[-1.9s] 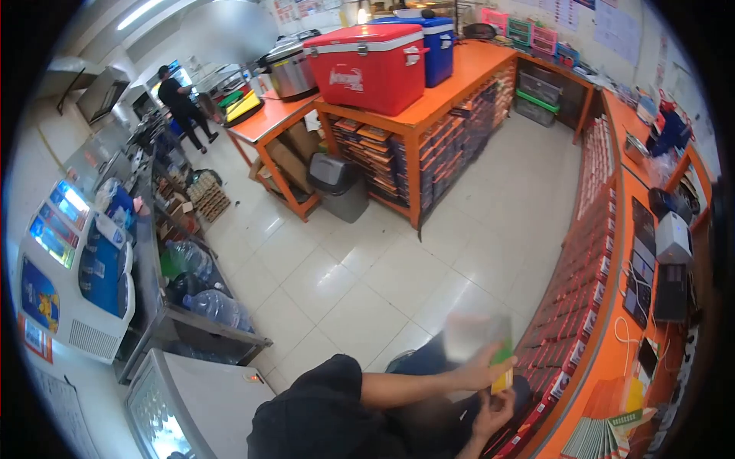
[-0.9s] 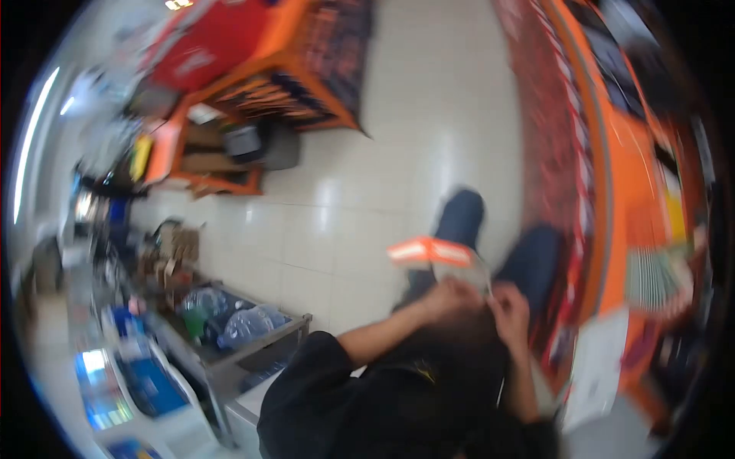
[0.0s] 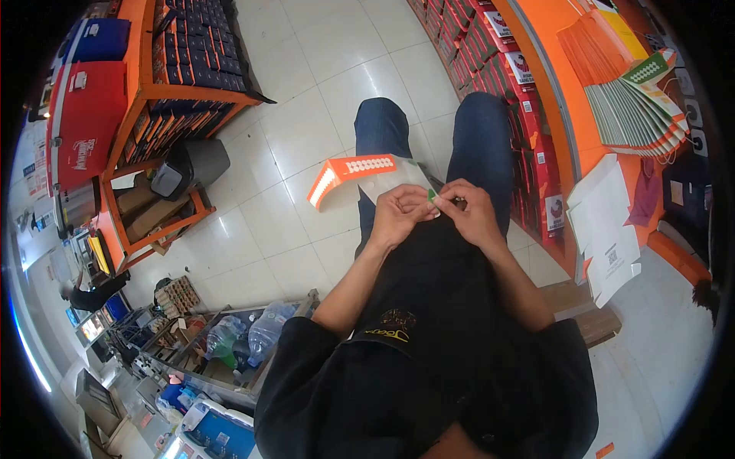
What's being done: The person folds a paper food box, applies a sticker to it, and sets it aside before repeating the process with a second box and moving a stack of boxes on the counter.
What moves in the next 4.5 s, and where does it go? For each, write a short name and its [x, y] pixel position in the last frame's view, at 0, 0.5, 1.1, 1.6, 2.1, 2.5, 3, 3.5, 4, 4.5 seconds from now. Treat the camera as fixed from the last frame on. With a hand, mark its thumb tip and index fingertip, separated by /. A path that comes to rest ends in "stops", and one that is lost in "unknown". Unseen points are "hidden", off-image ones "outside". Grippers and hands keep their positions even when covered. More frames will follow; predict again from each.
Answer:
orange, green and white paper food box: [374, 181] [373, 184] [378, 184] [367, 190] [377, 199] [377, 192] [384, 173] [380, 151] [386, 181] [383, 155]
left hand: [429, 203]/[429, 197] [434, 212]/[434, 199] [399, 179]/[392, 168] [394, 174]/[383, 160] [411, 187]/[411, 177] [412, 185]/[418, 177] [380, 154]/[411, 147] [412, 167]/[410, 147] [391, 168]/[405, 149] [417, 165]/[417, 147]
right hand: [440, 198]/[441, 196] [438, 202]/[444, 199] [431, 210]/[439, 203] [435, 176]/[438, 168] [438, 181]/[440, 175] [443, 186]/[443, 182] [458, 169]/[456, 167] [451, 161]/[452, 157] [447, 170]/[453, 166] [441, 161]/[443, 157]

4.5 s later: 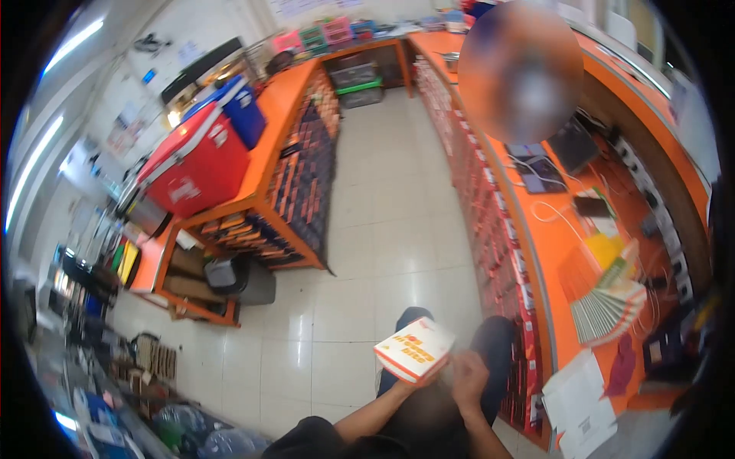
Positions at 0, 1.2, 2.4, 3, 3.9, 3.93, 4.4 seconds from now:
orange, green and white paper food box: [415, 349] [471, 357] [512, 227] [484, 229] [481, 350] [481, 355] [574, 215]
left hand: [436, 361]/[440, 349] [448, 358]/[432, 324] [497, 198]/[495, 222] [454, 230]/[460, 247] [456, 362]/[464, 356] [457, 366]/[465, 360] [580, 256]/[561, 223]
right hand: [454, 357]/[457, 355] [472, 366]/[478, 360] [526, 212]/[521, 227] [490, 225]/[495, 234] [499, 367]/[510, 355] [499, 375]/[510, 360] [619, 275]/[640, 247]

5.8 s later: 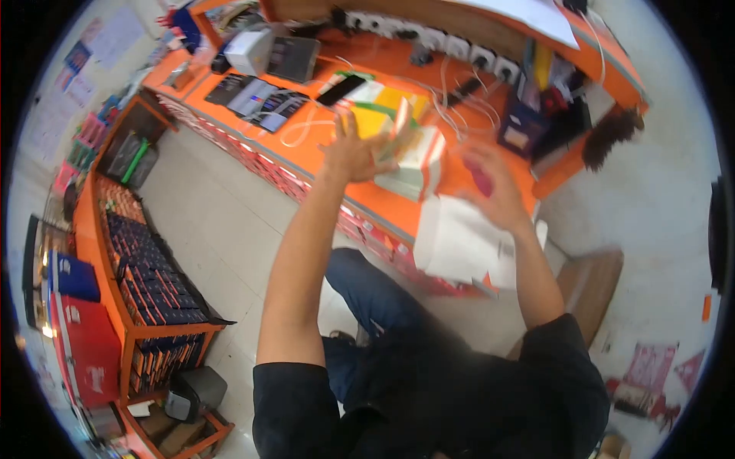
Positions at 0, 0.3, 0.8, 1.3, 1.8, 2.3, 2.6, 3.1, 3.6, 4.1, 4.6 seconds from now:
orange, green and white paper food box: [471, 241] [479, 245] [442, 239] [448, 236] [452, 242] [388, 258] [282, 300] [308, 356] [316, 356] [315, 351] [326, 351]
left hand: [396, 168]/[384, 133] [403, 190]/[374, 164] [479, 243]/[488, 236] [469, 245]/[479, 240] [471, 264]/[470, 262] [321, 326]/[322, 319] [299, 343]/[290, 339] [301, 358]/[294, 356] [303, 356]/[299, 354] [298, 353]/[291, 345] [312, 341]/[307, 333]
right hand: [462, 194]/[466, 160] [529, 257]/[547, 252] [494, 265]/[493, 232] [469, 262]/[485, 225] [515, 248]/[514, 223] [398, 306]/[415, 248] [320, 330]/[306, 299] [310, 322]/[309, 320] [305, 339]/[303, 337] [312, 327]/[311, 326] [308, 337]/[312, 333]

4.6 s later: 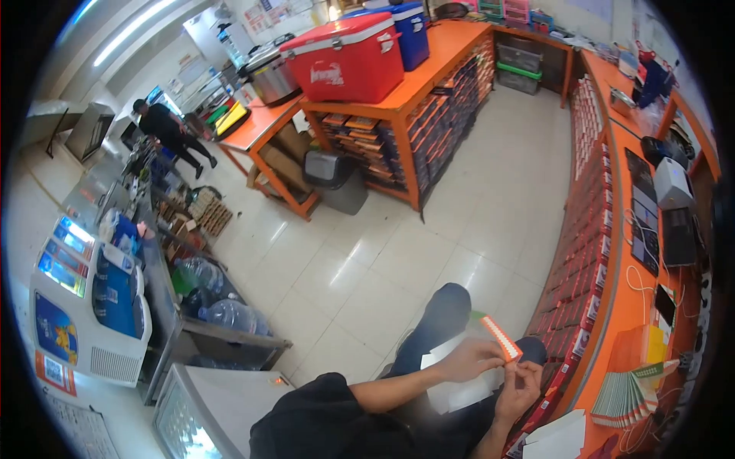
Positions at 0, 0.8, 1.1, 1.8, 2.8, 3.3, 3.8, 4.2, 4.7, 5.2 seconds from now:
orange, green and white paper food box: [469, 365] [465, 356] [464, 351] [457, 346] [462, 344] [464, 347] [463, 340] [473, 344] [472, 345] [483, 352]
right hand: [509, 365]/[512, 368] [512, 374]/[513, 372] [513, 371]/[513, 372] [507, 367]/[506, 368] [509, 374]/[509, 371] [502, 373]/[503, 372] [501, 370]/[502, 368] [500, 373]/[505, 371] [503, 369]/[510, 368] [527, 373]/[527, 380]

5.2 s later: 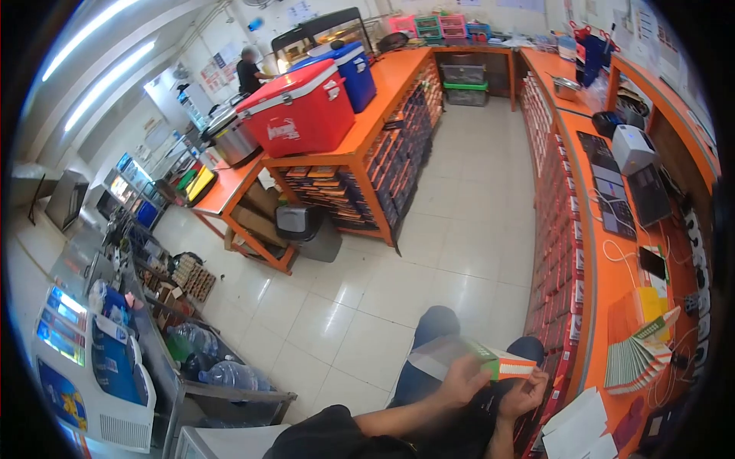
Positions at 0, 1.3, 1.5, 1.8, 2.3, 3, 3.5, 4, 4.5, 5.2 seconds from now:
orange, green and white paper food box: [471, 361] [444, 343] [441, 342] [441, 341] [449, 342] [448, 340] [458, 343] [442, 360] [465, 361] [452, 388]
left hand: [488, 371]/[493, 359] [460, 399]/[460, 401] [460, 397]/[461, 400] [460, 394]/[461, 396] [464, 399]/[464, 395] [467, 394]/[466, 391] [466, 389]/[470, 383] [458, 368]/[458, 364] [470, 374]/[467, 376] [476, 390]/[476, 384]
right hand: [520, 370]/[522, 376] [471, 396]/[474, 396] [471, 392]/[473, 394] [471, 393]/[474, 394] [470, 395]/[473, 396] [473, 392]/[473, 393] [471, 393]/[475, 394] [462, 385]/[468, 388] [489, 372]/[489, 379] [485, 379]/[486, 376]

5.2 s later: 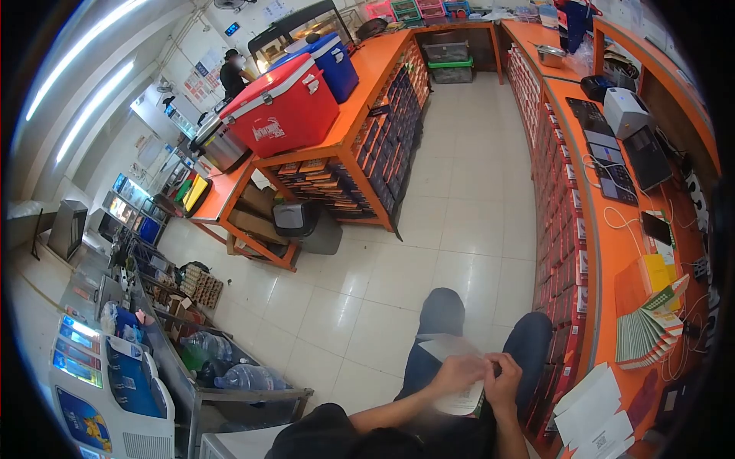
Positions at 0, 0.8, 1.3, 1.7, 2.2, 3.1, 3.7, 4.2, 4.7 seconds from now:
orange, green and white paper food box: [457, 373] [461, 367] [462, 363] [461, 365] [463, 363] [472, 366] stops
left hand: [482, 373]/[483, 366] [480, 364]/[483, 364] [480, 364]/[482, 363] [483, 364]/[484, 360] [485, 364]/[490, 358] [492, 351]/[496, 344] [491, 345]/[494, 340] [495, 341]/[500, 344] [494, 338]/[502, 339]
right hand: [489, 361]/[490, 359] [491, 365]/[492, 366] [491, 363]/[492, 365] [491, 363]/[492, 365] [491, 363]/[498, 364] [510, 345]/[512, 337] [505, 345]/[505, 342] stops

